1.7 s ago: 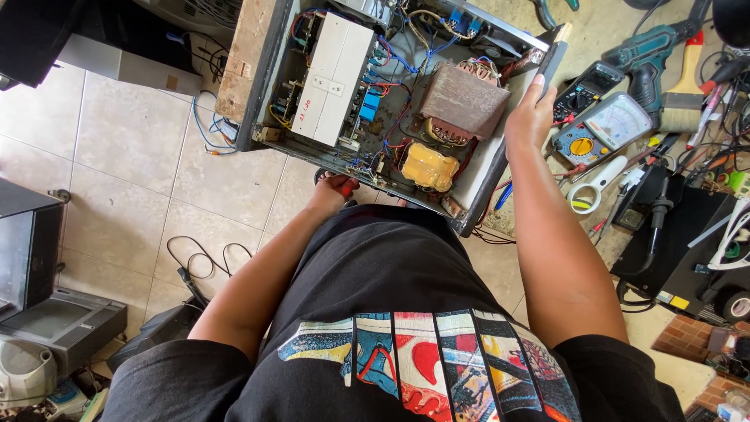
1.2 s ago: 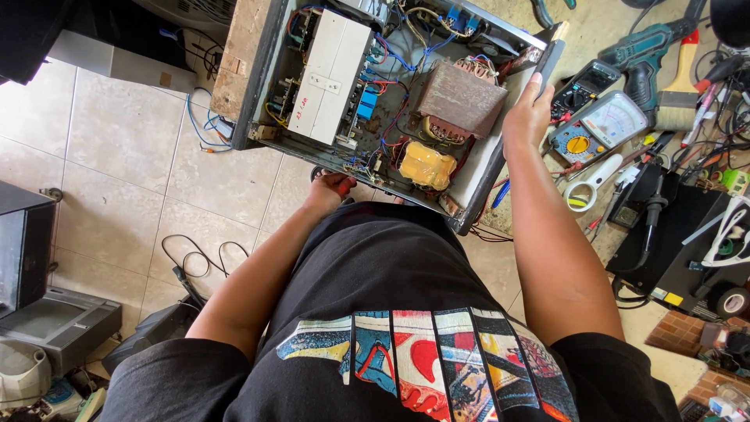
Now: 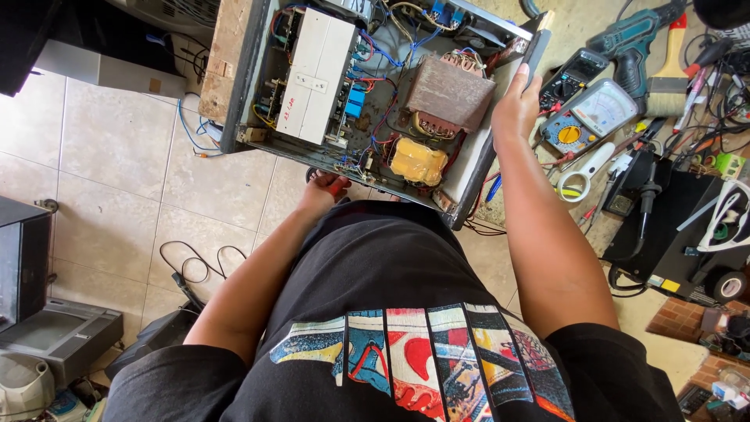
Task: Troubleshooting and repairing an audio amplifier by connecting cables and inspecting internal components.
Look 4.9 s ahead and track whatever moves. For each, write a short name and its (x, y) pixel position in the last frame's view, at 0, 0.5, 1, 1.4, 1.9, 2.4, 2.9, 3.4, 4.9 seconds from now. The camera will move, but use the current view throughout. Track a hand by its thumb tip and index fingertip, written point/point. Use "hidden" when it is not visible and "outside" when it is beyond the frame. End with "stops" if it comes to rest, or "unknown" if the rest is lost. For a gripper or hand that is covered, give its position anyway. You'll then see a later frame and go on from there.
left hand: (346, 181)/(347, 179) (356, 178)/(352, 176) (344, 189)/(352, 193) (342, 187)/(337, 178) (350, 195)/(350, 188) (351, 194)/(351, 188) (349, 194)/(344, 183) (347, 194)/(344, 182) (168, 104)/(138, 100)
right hand: (529, 68)/(540, 74) (522, 63)/(550, 55) outside outside outside outside outside outside (391, 33)/(396, 28)

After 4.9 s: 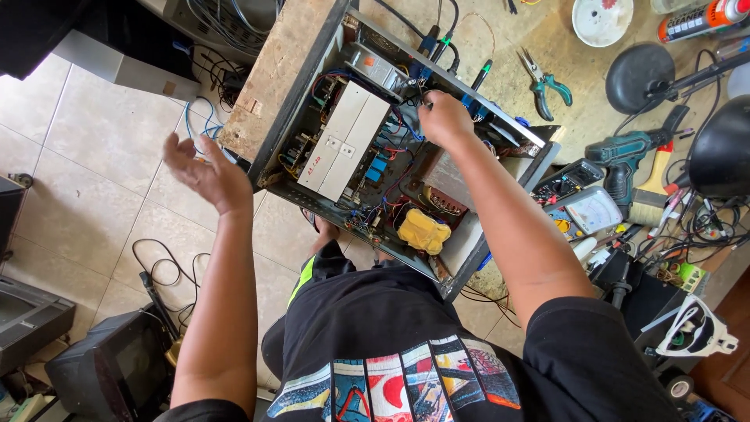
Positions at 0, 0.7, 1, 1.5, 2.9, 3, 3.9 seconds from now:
left hand: (197, 138)/(169, 131) (222, 116)/(209, 115) (222, 117)/(209, 115) (222, 116)/(211, 115) (356, 224)/(351, 218) stops
right hand: (421, 110)/(424, 104) (411, 134)/(410, 133) (406, 131)/(407, 130) (408, 127)/(408, 127) (537, 180)/(551, 175) (539, 180)/(550, 177) (562, 166)/(572, 162)

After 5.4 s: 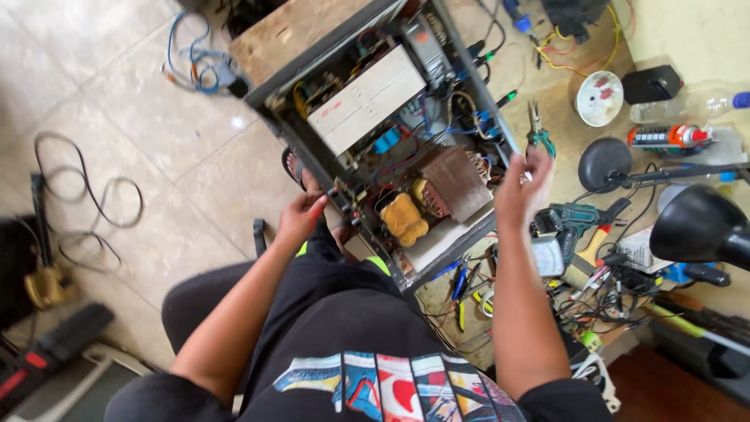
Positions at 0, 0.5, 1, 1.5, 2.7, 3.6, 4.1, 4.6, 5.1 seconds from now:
left hand: (329, 195)/(322, 195) (245, 163)/(243, 162) (292, 12)/(291, 2) (322, 14)/(316, 14) (315, 13)/(313, 23) (316, 12)/(316, 22) (321, 12)/(313, 28) stops
right hand: (515, 154)/(528, 150) (475, 57)/(479, 70) (482, 58)/(477, 69) (479, 58)/(474, 70) (470, 63)/(467, 79) (469, 64)/(466, 77) (472, 63)/(465, 77) (482, 58)/(471, 76) (533, 81)/(525, 79)

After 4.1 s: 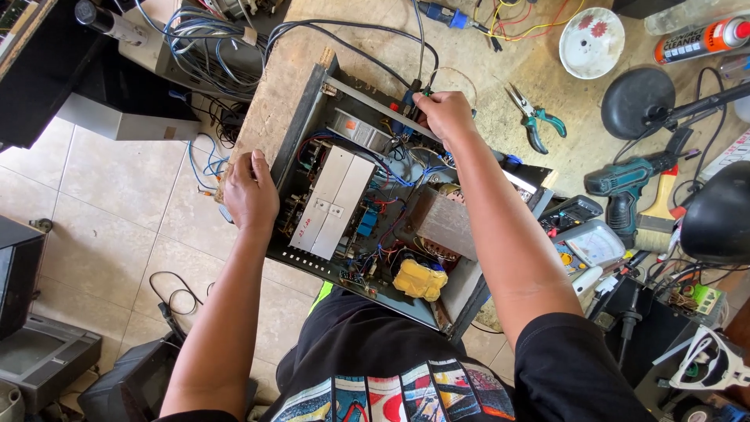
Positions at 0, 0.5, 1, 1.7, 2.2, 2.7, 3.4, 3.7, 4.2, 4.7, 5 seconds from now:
black swivel office chair: (285, 386) (285, 386) (285, 386) (285, 386) (285, 386) (285, 386) outside outside outside outside hidden
left hand: (254, 153)/(259, 160) (251, 152)/(258, 161) (255, 151)/(262, 163) (261, 153)/(265, 168) (232, 145)/(233, 145) (463, 323)/(444, 296) (450, 350)/(439, 331) outside outside outside/(681, 411) outside/(666, 403)
right hand: (420, 96)/(420, 109) (424, 92)/(424, 110) (477, 111)/(472, 105) (475, 348)/(470, 336) outside (456, 407)/(450, 383) outside outside outside outside outside

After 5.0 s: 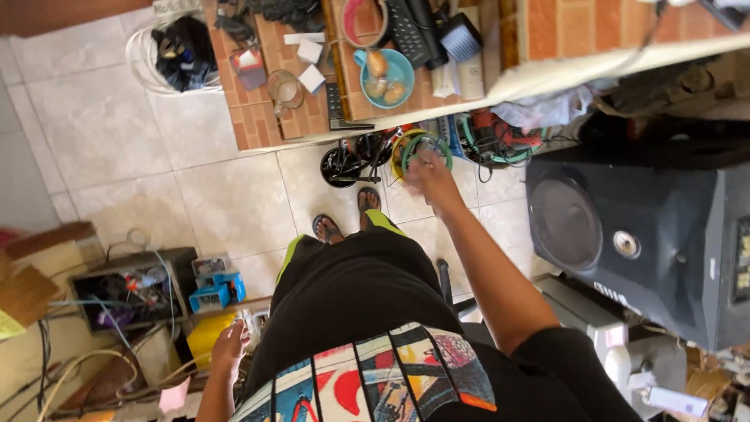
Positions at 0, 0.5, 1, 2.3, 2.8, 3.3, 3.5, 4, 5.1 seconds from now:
light blue cup with food: (387, 79) (376, 110) (411, 88) hidden hidden hidden hidden hidden hidden
left hand: (241, 320)/(245, 326) (256, 303)/(255, 307) (252, 298)/(254, 302) outside outside outside outside outside outside
right hand: (413, 159)/(416, 153) (389, 122)/(398, 109) (419, 106)/(422, 95) outside unknown

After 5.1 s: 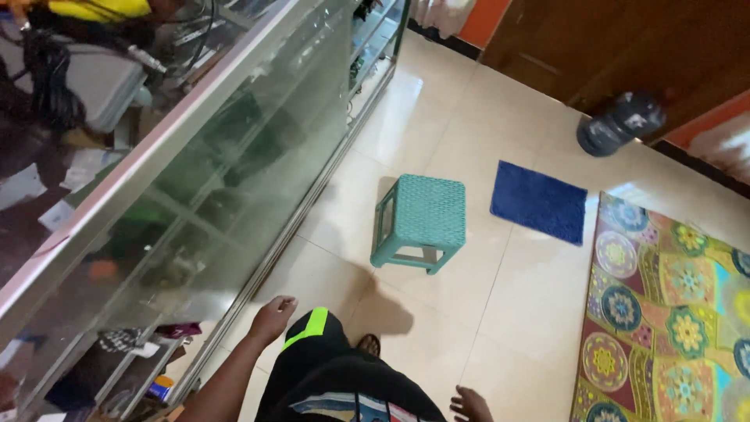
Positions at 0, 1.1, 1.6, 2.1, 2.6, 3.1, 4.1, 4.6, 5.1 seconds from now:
teal plastic stool: (424, 218) (424, 218) (424, 218) (400, 144) (421, 11) stops
left hand: (294, 303)/(293, 304) (297, 189)/(295, 202) (363, 154)/(363, 170) (447, 43)/(442, 51) outside outside outside outside outside
right hand: (455, 385)/(455, 389) (438, 176)/(437, 183) (494, 134)/(483, 128) unknown

